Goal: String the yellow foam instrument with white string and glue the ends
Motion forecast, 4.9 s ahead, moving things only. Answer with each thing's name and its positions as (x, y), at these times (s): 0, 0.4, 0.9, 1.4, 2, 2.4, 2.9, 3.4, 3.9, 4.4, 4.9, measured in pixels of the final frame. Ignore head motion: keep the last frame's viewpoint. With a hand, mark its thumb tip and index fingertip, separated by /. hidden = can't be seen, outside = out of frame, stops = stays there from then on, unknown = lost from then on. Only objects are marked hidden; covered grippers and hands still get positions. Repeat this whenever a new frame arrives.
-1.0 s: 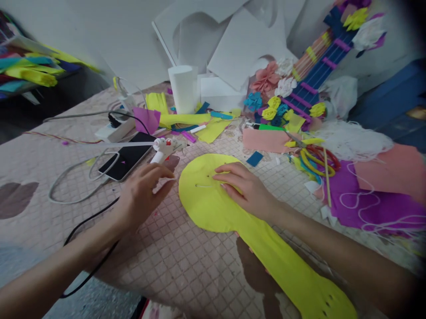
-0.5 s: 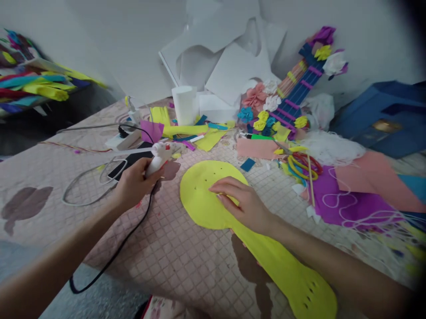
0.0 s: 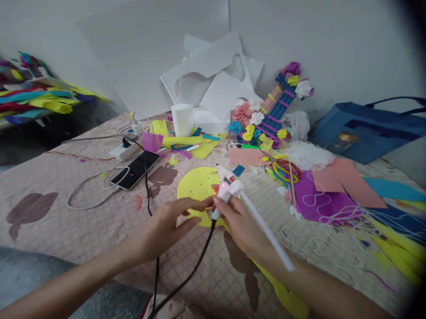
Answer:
white hot glue gun: (226, 188) (240, 188) (223, 186) (217, 185) (215, 183) (219, 182) (217, 183) (211, 183) stops
left hand: (196, 214)/(204, 206) (195, 189)/(196, 191) (187, 189)/(190, 190) (188, 189)/(189, 193) (189, 190)/(188, 194) (188, 190)/(188, 190) (187, 191)/(188, 194) stops
right hand: (216, 197)/(212, 188) (233, 199)/(227, 192) (219, 200)/(224, 206) (216, 198)/(219, 204) (214, 195)/(217, 202) (217, 195)/(221, 202) (216, 196)/(219, 202) (210, 195)/(217, 201) stops

